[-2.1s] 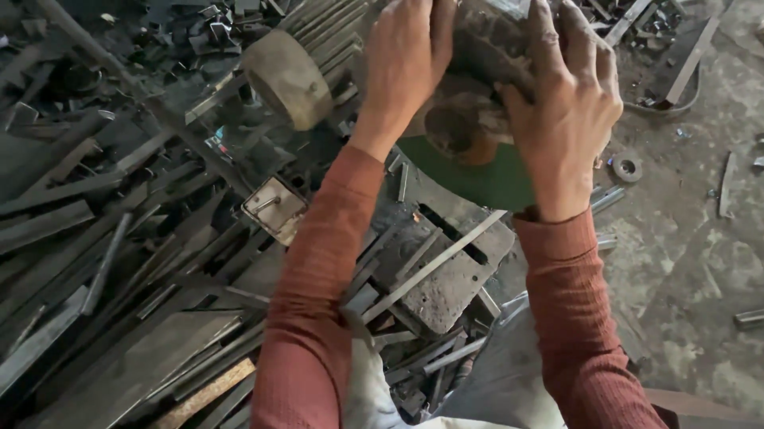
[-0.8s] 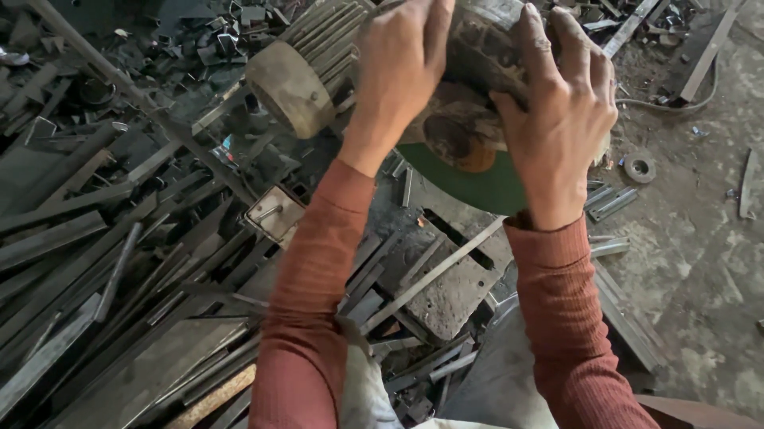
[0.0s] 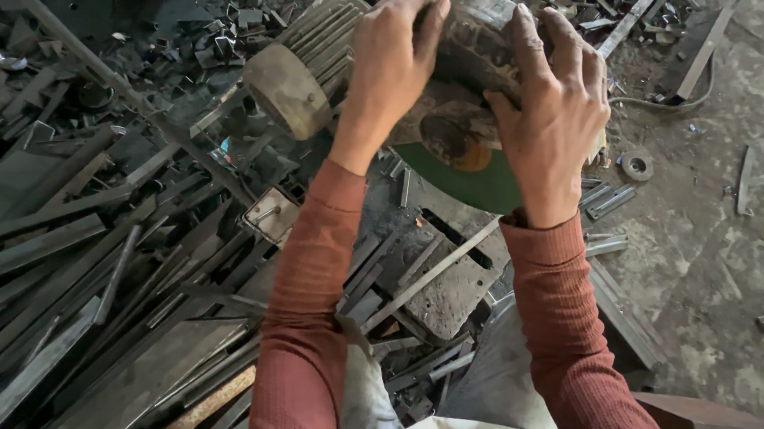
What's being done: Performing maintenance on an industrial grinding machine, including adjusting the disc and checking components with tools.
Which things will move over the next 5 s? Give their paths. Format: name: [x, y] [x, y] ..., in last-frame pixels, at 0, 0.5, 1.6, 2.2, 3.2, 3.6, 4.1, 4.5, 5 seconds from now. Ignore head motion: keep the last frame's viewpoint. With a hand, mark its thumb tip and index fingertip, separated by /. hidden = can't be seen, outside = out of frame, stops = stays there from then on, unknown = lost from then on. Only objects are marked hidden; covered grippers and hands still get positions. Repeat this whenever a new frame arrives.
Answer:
left hand: [444, 4]/[435, 7] [449, 15]/[436, 0] [444, 21]/[437, 9] [449, 18]/[440, 1] [335, 48]/[343, 74] [347, 49]/[355, 56] [455, 139]/[458, 142] [484, 181]/[487, 184] [475, 187]/[478, 189]

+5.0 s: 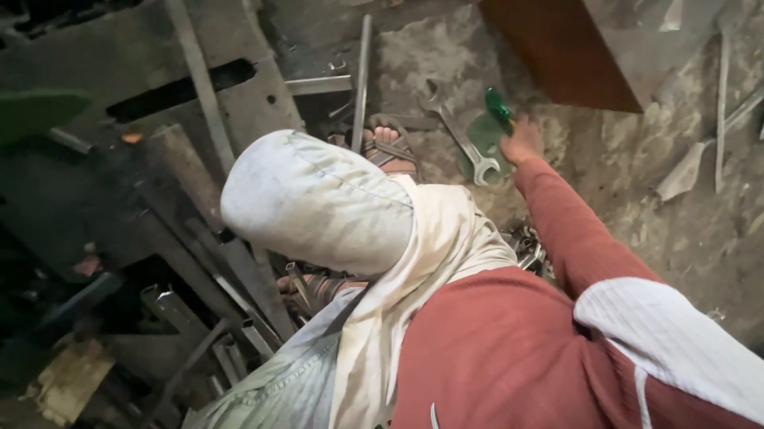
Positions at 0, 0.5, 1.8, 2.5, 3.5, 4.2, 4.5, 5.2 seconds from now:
yellow screwdriver shaft: [514, 125] hidden outside outside outside outside outside outside
green screwdriver handle: [498, 105] [480, 141] outside outside hidden hidden hidden outside
left hand: [97, 44]/[114, 37] outside outside outside outside/[125, 426] outside/[106, 397] [119, 379]/[116, 349] outside/[38, 418]
right hand: [505, 134]/[516, 113] [486, 163]/[485, 154] outside outside outside outside outside outside

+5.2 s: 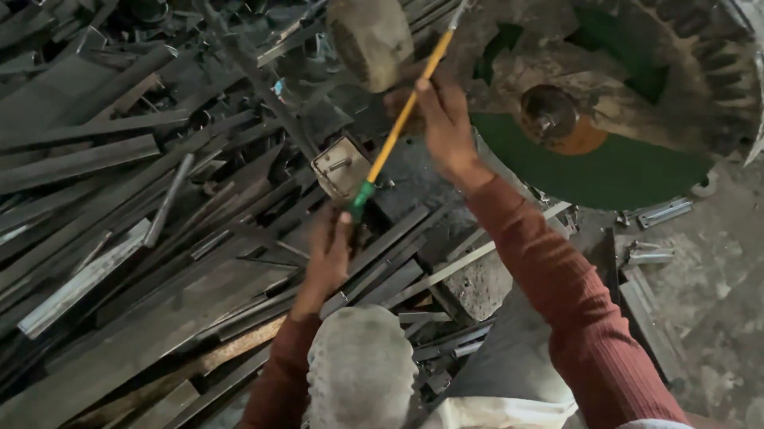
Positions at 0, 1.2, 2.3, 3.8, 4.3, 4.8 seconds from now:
yellow screwdriver shaft: [409, 105] [396, 90] [384, 82] [386, 97] [389, 96] [380, 86]
green screwdriver handle: [358, 205] [330, 173] [302, 161] [320, 156] [327, 151] [310, 139]
left hand: [347, 213]/[358, 207] [321, 185]/[331, 182] [308, 163]/[300, 156] [319, 142]/[322, 169] [328, 136]/[334, 173] [330, 144]/[311, 133]
right hand: [425, 84]/[413, 76] [413, 67]/[399, 68] [397, 70]/[384, 70] [611, 73]/[668, 2] [615, 71]/outside [626, 61]/outside

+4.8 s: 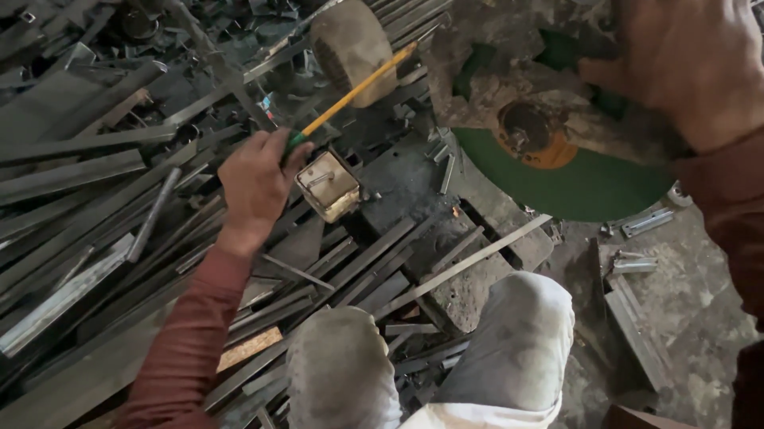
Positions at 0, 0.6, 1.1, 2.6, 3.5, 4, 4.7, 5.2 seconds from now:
yellow screwdriver shaft: [359, 89] [357, 92] [354, 98] [337, 105] [356, 68] [363, 69] [366, 84] [358, 85]
green screwdriver handle: [290, 143] hidden hidden [283, 156] [272, 137] [283, 137] hidden hidden
left hand: [310, 148]/[292, 137] [310, 143]/[295, 158] [299, 143]/[293, 165] [284, 161]/[270, 154] [277, 161]/[242, 110] [290, 143]/[279, 159] [290, 174]/[268, 154] [276, 169]/[253, 150]
right hand: [597, 65]/[647, 0] [591, 64]/[629, 6] unknown

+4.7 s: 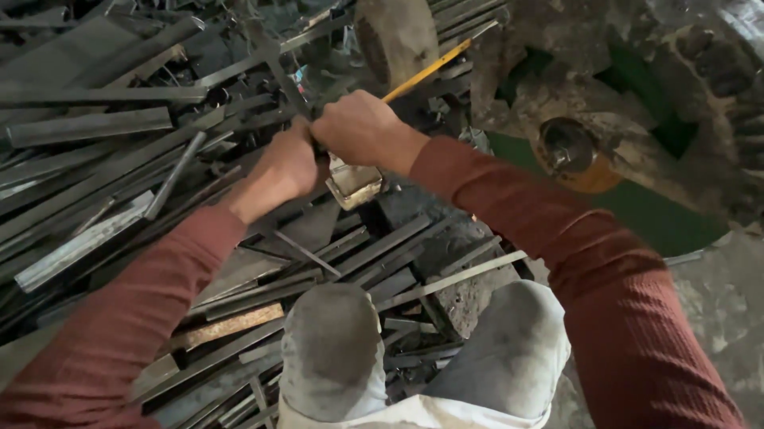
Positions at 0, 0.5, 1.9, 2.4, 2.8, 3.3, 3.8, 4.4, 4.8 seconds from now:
yellow screwdriver shaft: [418, 79] [411, 78] [630, 206] [646, 214] [657, 220] [671, 227] [658, 227] [614, 245] [584, 236]
green screwdriver handle: hidden hidden [367, 242] [393, 264] [460, 239] [483, 229] [485, 228] [489, 240] [468, 239]
left hand: [326, 156]/[307, 133] [315, 149]/[295, 127] [384, 257]/[368, 233] [407, 278]/[396, 260] [475, 252]/[468, 224] [504, 251]/[506, 220] [497, 244]/[502, 223] [502, 259]/[504, 227] [482, 255]/[480, 228]
right hand: [336, 144]/[337, 139] [323, 128]/[330, 134] [738, 205]/[705, 197] unknown

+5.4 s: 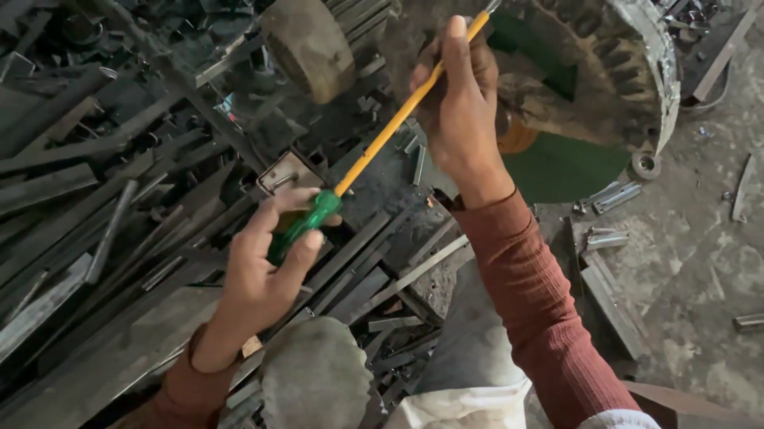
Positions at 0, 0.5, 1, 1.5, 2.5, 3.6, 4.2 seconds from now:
yellow screwdriver shaft: [408, 106] [402, 106] [382, 92] [397, 102] [399, 124] [406, 141] [390, 157]
green screwdriver handle: [304, 226] [291, 222] [237, 191] [234, 226] [248, 265] [265, 268] [223, 336]
left hand: [319, 234]/[316, 196] [290, 222]/[301, 195] [254, 184]/[260, 165] [259, 220]/[235, 220] [283, 294]/[265, 288] [296, 282]/[253, 296] [243, 355]/[196, 344]
right hand: [463, 32]/[440, 52] [455, 33]/[438, 55] [411, 98]/[421, 98] [296, 199]/[243, 155] [285, 231]/[287, 224] [313, 247]/[312, 231] [255, 285]/[280, 274]

